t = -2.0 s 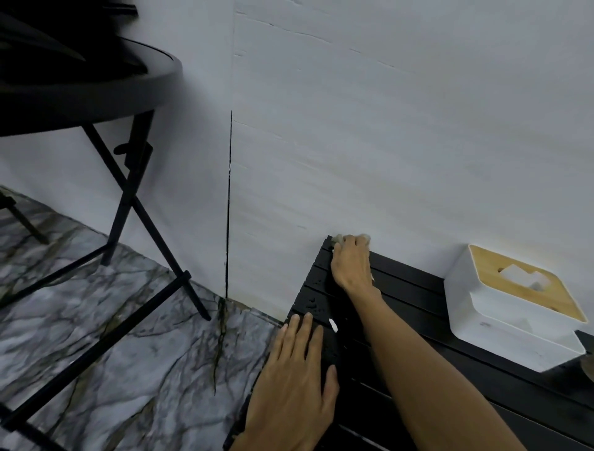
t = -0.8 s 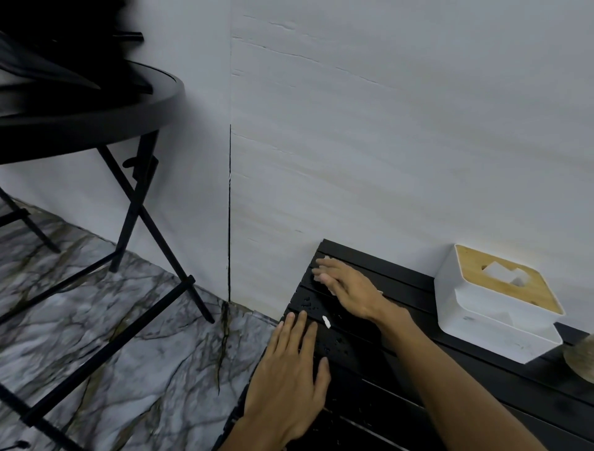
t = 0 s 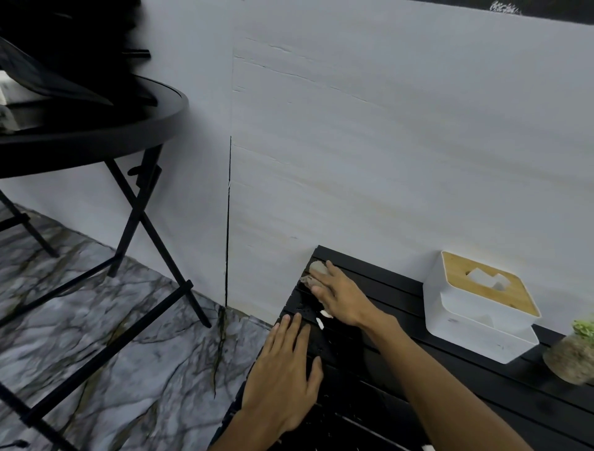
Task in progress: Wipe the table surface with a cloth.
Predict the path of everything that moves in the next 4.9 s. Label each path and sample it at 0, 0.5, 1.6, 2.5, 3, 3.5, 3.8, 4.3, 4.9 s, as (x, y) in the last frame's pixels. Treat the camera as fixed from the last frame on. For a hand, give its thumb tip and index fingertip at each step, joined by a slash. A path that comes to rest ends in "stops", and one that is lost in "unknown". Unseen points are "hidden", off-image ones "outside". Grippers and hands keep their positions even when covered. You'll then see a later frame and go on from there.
grey cloth: (316, 273) (325, 250) (309, 291) (294, 321) (350, 322) (366, 367) (373, 365) (384, 352) (358, 341)
left hand: (323, 356)/(311, 314) (319, 372)/(306, 343) (317, 370)/(304, 326) (316, 387)/(281, 316) (300, 386)/(288, 318) (304, 388)/(298, 319) (351, 359)/(349, 320) (365, 330)/(361, 299) (320, 331)/(319, 305)
right hand: (313, 290)/(310, 274) (317, 259)/(317, 253) (309, 297)/(305, 283) (300, 326)/(291, 312) (355, 331)/(347, 318) (365, 351)/(352, 341) (367, 336)/(361, 340) (390, 312)/(389, 301) (360, 348)/(363, 314)

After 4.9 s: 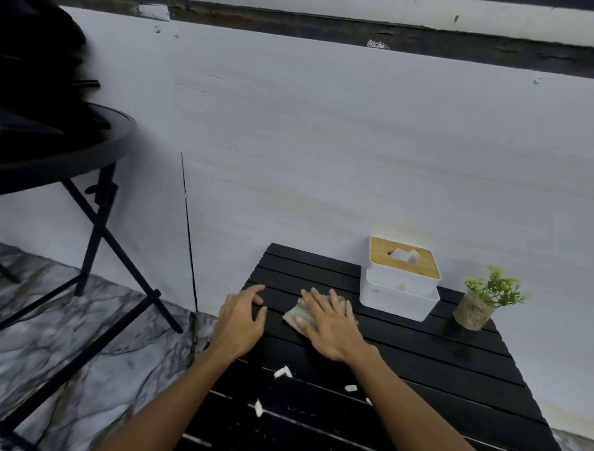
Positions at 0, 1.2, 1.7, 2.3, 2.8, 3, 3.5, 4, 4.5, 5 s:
grey cloth: (299, 316) (224, 352) (201, 378) (178, 414) (175, 445) outside outside outside outside outside
left hand: (263, 310)/(263, 289) (177, 374)/(187, 330) (183, 365)/(183, 331) (174, 341)/(189, 334) (173, 341)/(201, 349) (174, 340)/(202, 348) (179, 340)/(203, 351) (193, 380)/(205, 362) (190, 393)/(201, 364) (183, 391)/(197, 362)
right hand: (298, 320)/(304, 294) (232, 354)/(232, 326) (209, 379)/(196, 355) (184, 414)/(174, 399) outside/(153, 428) outside outside outside outside outside

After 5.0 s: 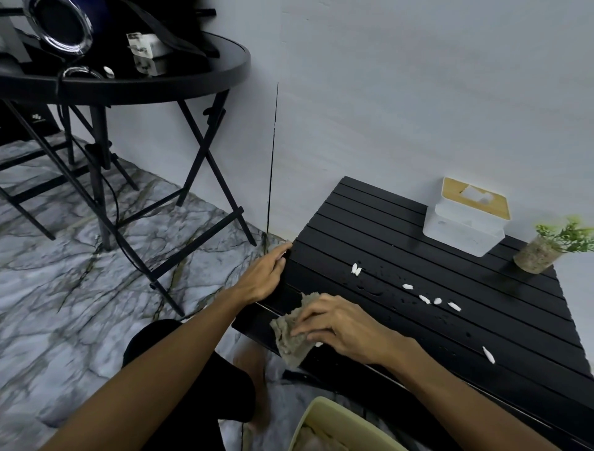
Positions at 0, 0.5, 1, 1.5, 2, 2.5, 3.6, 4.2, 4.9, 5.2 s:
grey cloth: (292, 335) (312, 255) (295, 256) (349, 263) (345, 262) (409, 251) (369, 269) (383, 266) (465, 283) (423, 285)
left hand: (283, 260)/(291, 245) (284, 256)/(281, 236) (281, 257)/(281, 236) (293, 258)/(300, 256) (307, 257)/(313, 256) (329, 262)/(332, 260) (334, 278)/(337, 266) stops
right hand: (303, 338)/(289, 333) (313, 246)/(303, 241) (305, 265)/(296, 257) (347, 253)/(335, 250) (355, 266)/(346, 261) (406, 240)/(402, 236) (375, 277)/(368, 265) (389, 268)/(382, 257) (468, 291)/(470, 276) (430, 295)/(426, 276)

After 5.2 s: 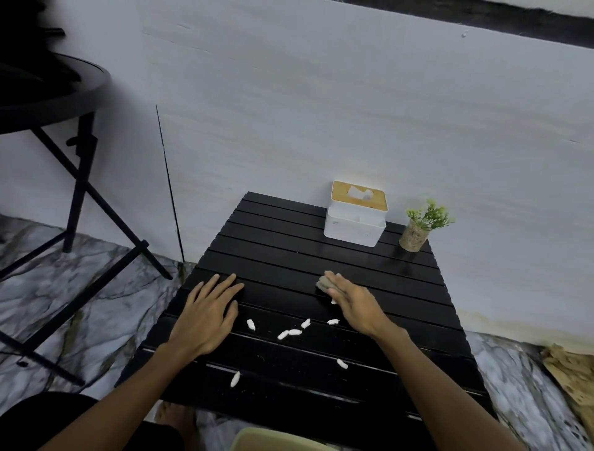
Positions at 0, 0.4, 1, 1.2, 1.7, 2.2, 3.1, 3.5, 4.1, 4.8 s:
grey cloth: (326, 285) (378, 304) (344, 317) (353, 329) (333, 331) (370, 339) (320, 339) (256, 316) (328, 289) (295, 300)
left hand: (235, 304)/(241, 285) (235, 305)/(241, 286) (235, 306)/(240, 287) (235, 307)/(239, 288) (232, 314)/(238, 291) (228, 327)/(234, 302) (225, 338)/(230, 310) (223, 337)/(229, 312) stops
right hand: (331, 292)/(328, 275) (378, 284)/(369, 272) (350, 331)/(345, 312) (355, 321)/(345, 308) (344, 345)/(337, 319) (376, 330)/(366, 312) (325, 332)/(314, 315) (264, 326)/(257, 307) (334, 291)/(331, 281) (301, 302)/(294, 289)

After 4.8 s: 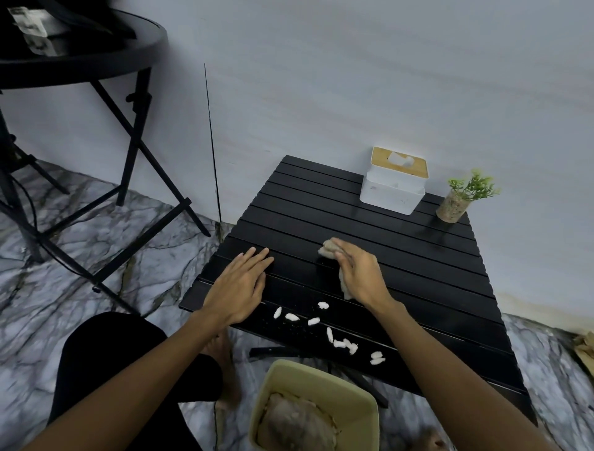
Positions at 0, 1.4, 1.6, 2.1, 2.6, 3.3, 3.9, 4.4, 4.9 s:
grey cloth: (331, 253) (275, 303) (277, 330) (410, 310) (370, 313) (450, 324) (305, 240) (420, 270) (318, 209)
small white scrap: (278, 312) (275, 334) hidden hidden hidden hidden hidden hidden hidden
left hand: (264, 275)/(270, 259) (249, 280)/(266, 258) (249, 279)/(266, 258) (249, 277)/(266, 256) (250, 276)/(267, 255) (251, 275)/(267, 254) (250, 274)/(261, 254) (253, 271)/(253, 253) (253, 270)/(253, 253)
right hand: (337, 254)/(331, 243) (286, 311)/(273, 292) (291, 333)/(271, 317) (410, 297)/(398, 283) (377, 332)/(372, 307) (460, 312)/(458, 295) (308, 254)/(311, 235) (403, 290)/(424, 266) (323, 219)/(318, 207)

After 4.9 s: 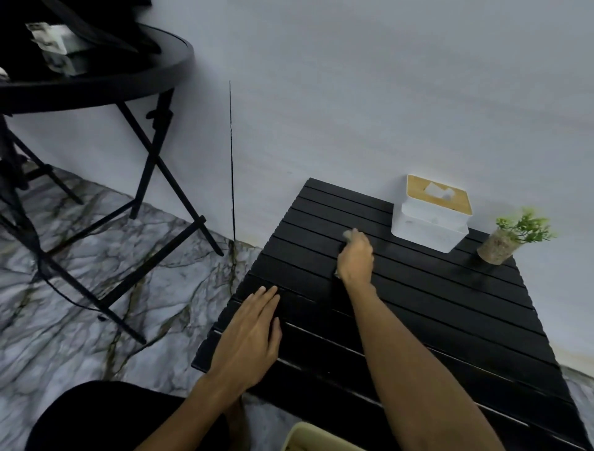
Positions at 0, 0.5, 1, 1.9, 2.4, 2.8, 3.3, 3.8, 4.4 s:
grey cloth: (346, 244) (288, 312) (396, 343) (446, 367) (368, 277) (274, 256) (228, 312) (215, 370) (469, 420)
left hand: (278, 322)/(276, 297) (266, 329)/(269, 317) (262, 331)/(269, 317) (265, 331)/(272, 311) (264, 329)/(269, 307) (237, 311)/(247, 285) (200, 293)/(213, 272) (211, 291)/(229, 288) (316, 353)/(311, 324)
right hand: (352, 255)/(346, 240) (291, 312)/(277, 294) (401, 326)/(392, 306) (462, 354)/(452, 331) (375, 277)/(369, 265) (278, 268)/(276, 248) (237, 328)/(225, 301) (233, 379)/(211, 354) (486, 430)/(481, 397)

